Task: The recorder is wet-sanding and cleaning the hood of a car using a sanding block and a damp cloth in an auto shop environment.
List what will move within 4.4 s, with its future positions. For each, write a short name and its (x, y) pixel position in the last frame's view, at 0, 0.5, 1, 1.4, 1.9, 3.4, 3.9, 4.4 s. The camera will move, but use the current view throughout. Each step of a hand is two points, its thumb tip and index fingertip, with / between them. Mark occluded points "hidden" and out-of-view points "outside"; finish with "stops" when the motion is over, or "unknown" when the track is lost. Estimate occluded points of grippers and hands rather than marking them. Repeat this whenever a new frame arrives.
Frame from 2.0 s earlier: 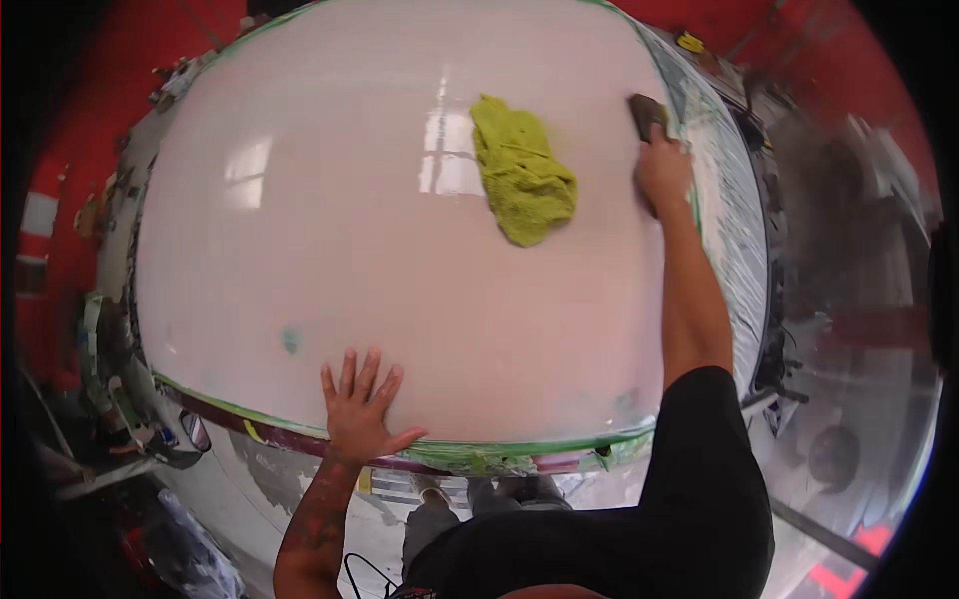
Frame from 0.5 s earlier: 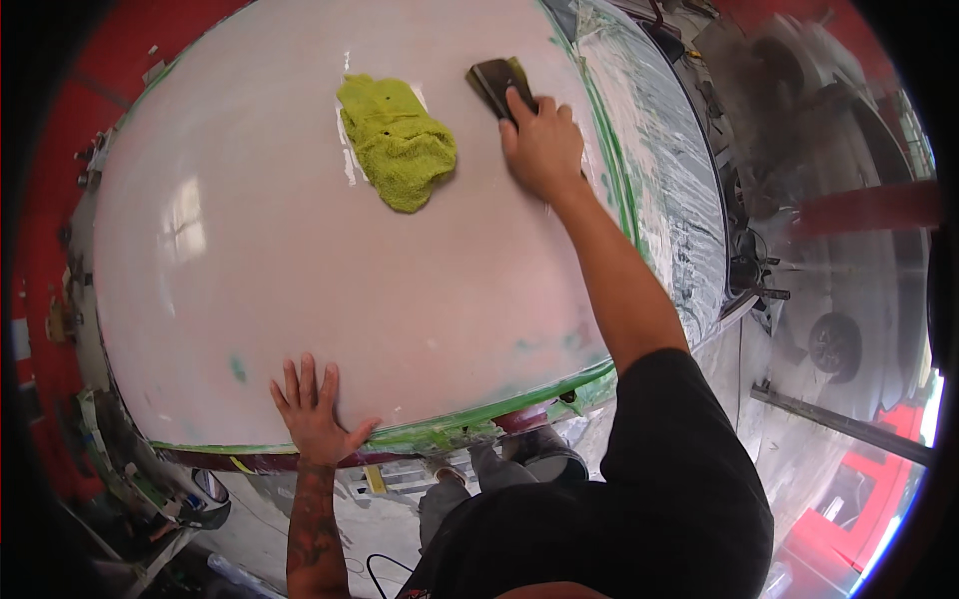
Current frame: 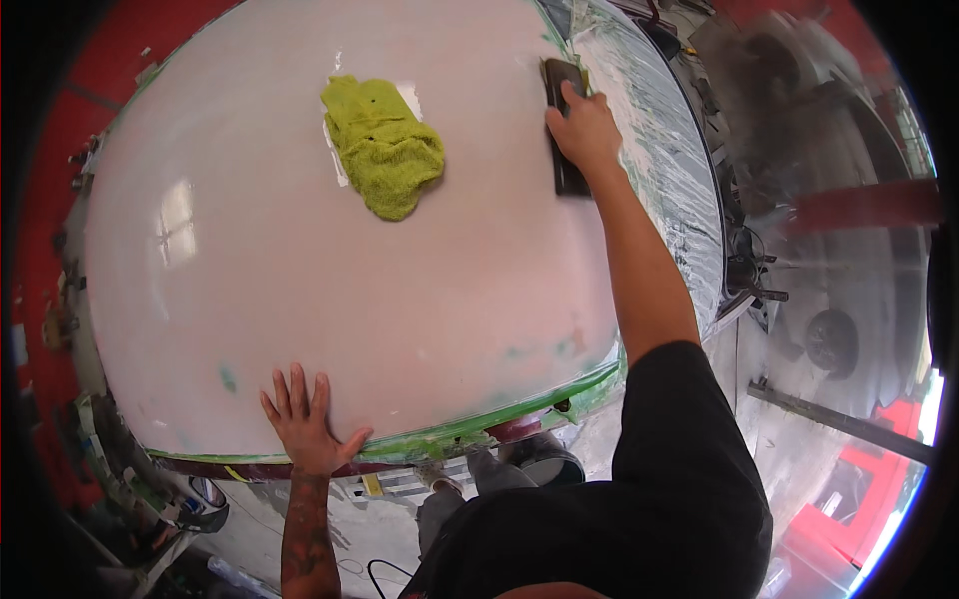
black sanding block with sandpaper: (569, 126) (543, 83) (550, 77) (558, 78) (560, 121) (573, 115) (513, 85) (510, 80)
right hand: (552, 112)/(565, 86) (525, 65)/(540, 46) (532, 62)/(541, 40) (547, 79)/(556, 58) (548, 116)/(555, 88) (560, 104)/(572, 78) (492, 70)/(503, 43) (494, 69)/(506, 48)

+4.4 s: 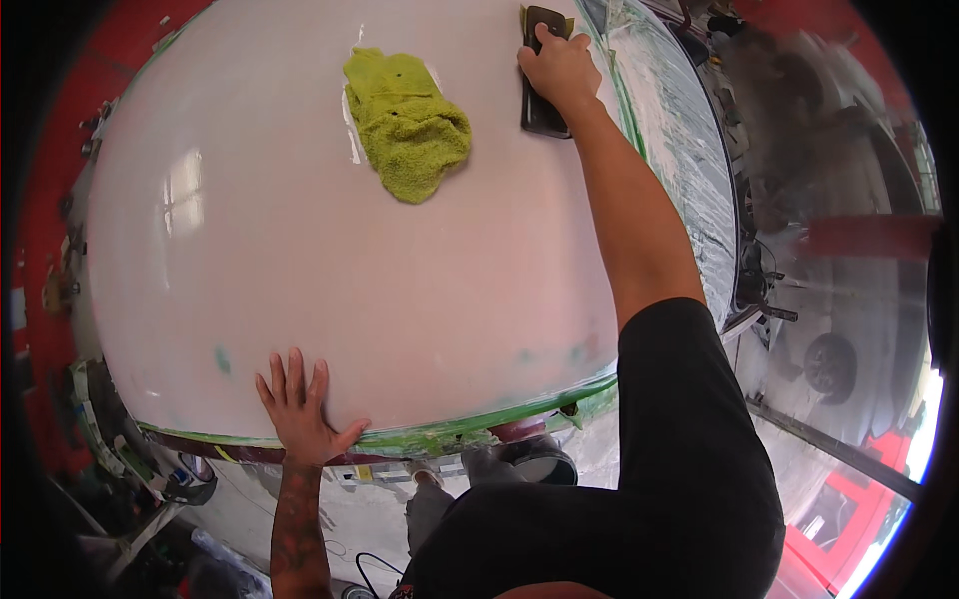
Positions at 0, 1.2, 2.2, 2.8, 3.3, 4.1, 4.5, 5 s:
black sanding block with sandpaper: (547, 70) (586, 218) (597, 248) (612, 169) (598, 143) (588, 105) (585, 104) (544, 153)
right hand: (531, 57)/(545, 37) (568, 208)/(591, 168) (580, 257)/(603, 214) (599, 161)/(619, 136) (587, 135)/(605, 110) (578, 103)/(593, 86) (576, 100)/(590, 80) (526, 149)/(541, 109)

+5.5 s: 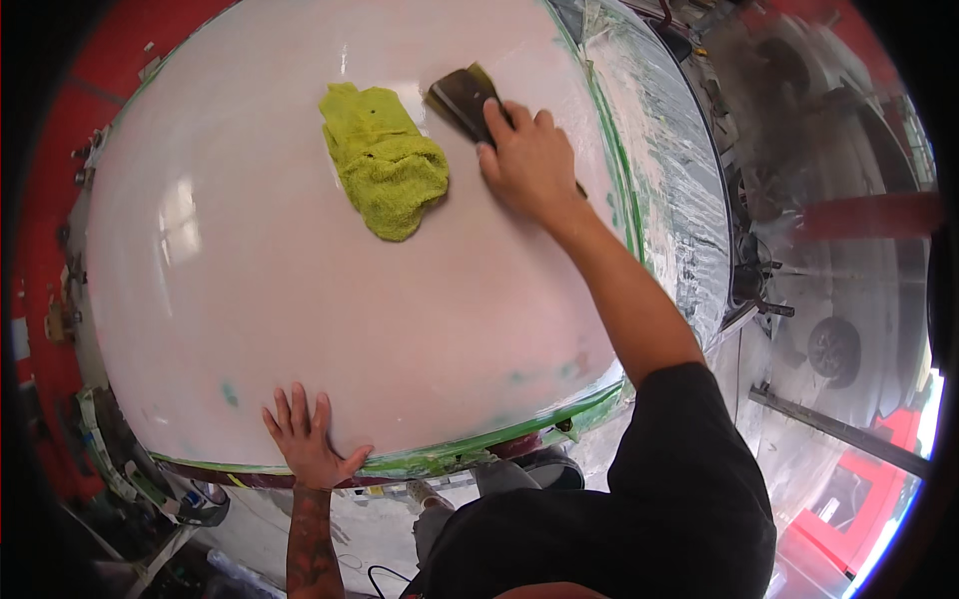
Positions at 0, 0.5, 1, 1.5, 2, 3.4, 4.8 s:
black sanding block with sandpaper: (505, 138) (567, 80) (565, 74) (573, 123) (512, 149) (598, 171) (573, 224)
right hand: (485, 147)/(497, 106) (554, 69)/(567, 54) (555, 62)/(568, 51) (560, 115)/(571, 88) (492, 160)/(497, 116) (572, 177)/(589, 139) (556, 239)/(581, 208)

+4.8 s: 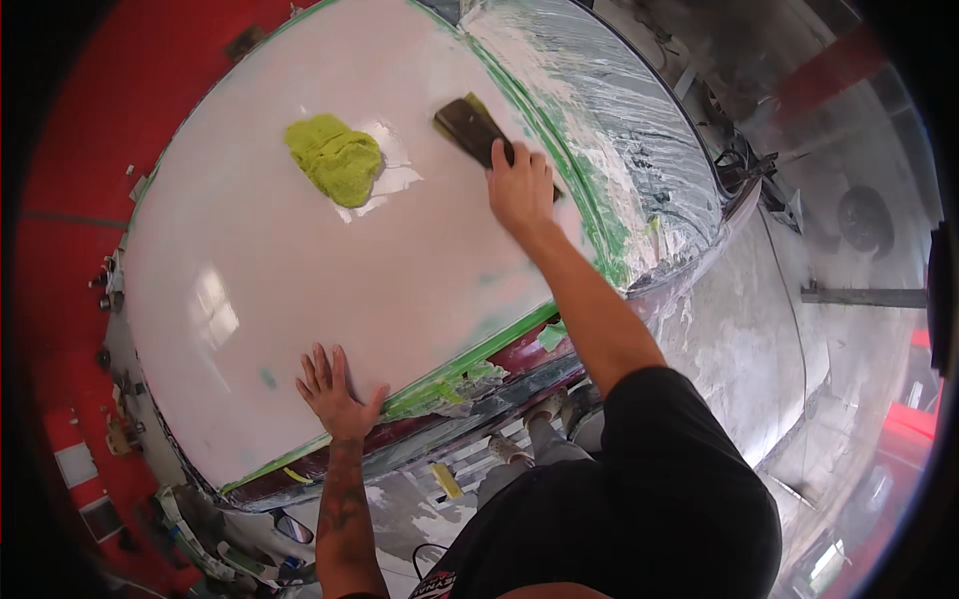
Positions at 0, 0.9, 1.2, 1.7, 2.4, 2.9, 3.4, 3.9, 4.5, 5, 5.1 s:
black sanding block with sandpaper: (499, 154) (481, 116) (478, 88) (483, 81) (418, 69) (421, 83) (427, 101) (532, 156) (506, 115) (493, 98) (434, 62)
right hand: (491, 172)/(499, 140) (475, 128)/(486, 100) (469, 104)/(479, 78) (475, 94)/(480, 70) (415, 74)/(416, 53) (408, 93)/(410, 65) (409, 109)/(416, 74) (504, 141)/(525, 106) (479, 101)/(493, 70) (461, 78)/(476, 50) (410, 48)/(423, 27)

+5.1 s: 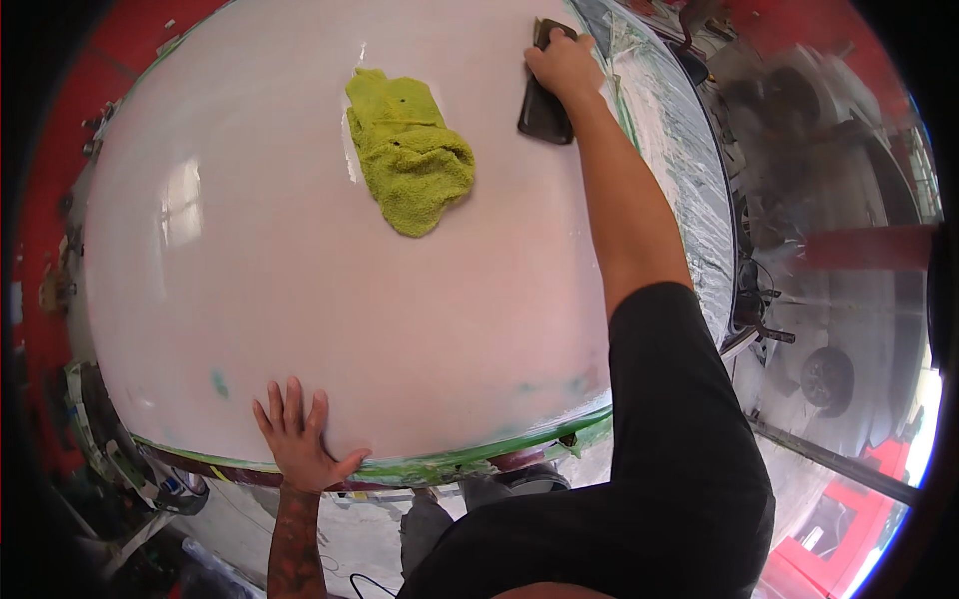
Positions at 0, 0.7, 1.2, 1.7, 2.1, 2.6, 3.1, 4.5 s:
black sanding block with sandpaper: (550, 82) (581, 168) (559, 184) (543, 191) (577, 210) (597, 274) (575, 317) (611, 318)
left hand: (362, 446)/(316, 389) (360, 449)/(313, 393) (356, 446)/(310, 390) (350, 438)/(306, 384) (352, 434)/(309, 380) (345, 429)/(303, 376) stops
right hand: (535, 52)/(558, 36) (560, 141)/(577, 109) (535, 158)/(551, 119) (523, 167)/(547, 129) (561, 179)/(594, 148) (571, 270)/(602, 241) (546, 321)/(581, 291) (592, 319)/(622, 295)

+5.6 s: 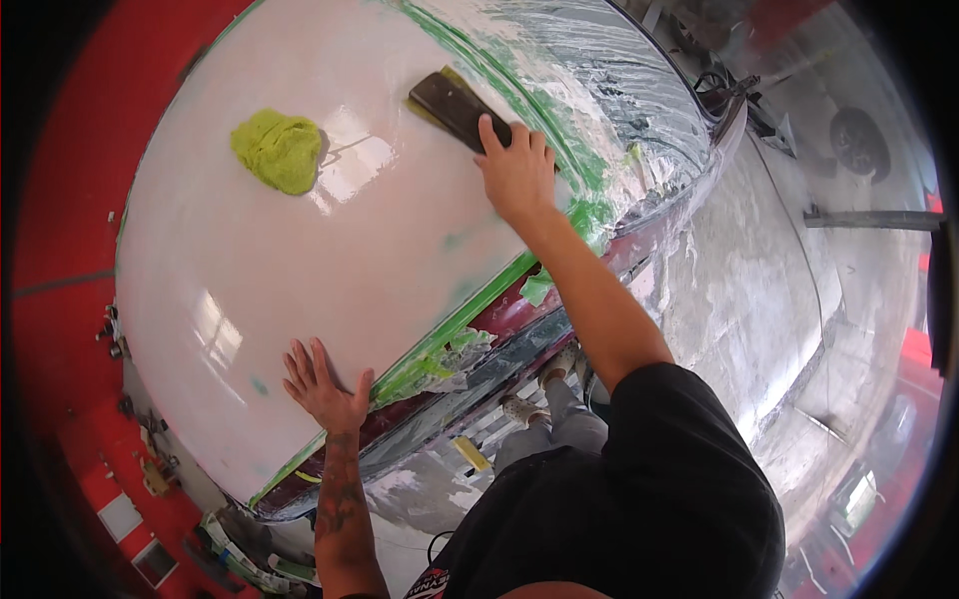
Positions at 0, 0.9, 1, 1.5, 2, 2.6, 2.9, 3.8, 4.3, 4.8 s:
black sanding block with sandpaper: (479, 124) (466, 159) (475, 120) (484, 115) (455, 71) (382, 116) (394, 31) (379, 3) (392, 34) (397, 21)
right hand: (479, 164)/(484, 123) (471, 191)/(487, 148) (479, 152)/(492, 113) (489, 145)/(504, 111) (454, 105)/(459, 73) (389, 138)/(386, 106) (386, 49)/(394, 24) (376, 24)/(386, 7) (392, 49)/(403, 32) (398, 32)/(409, 18)

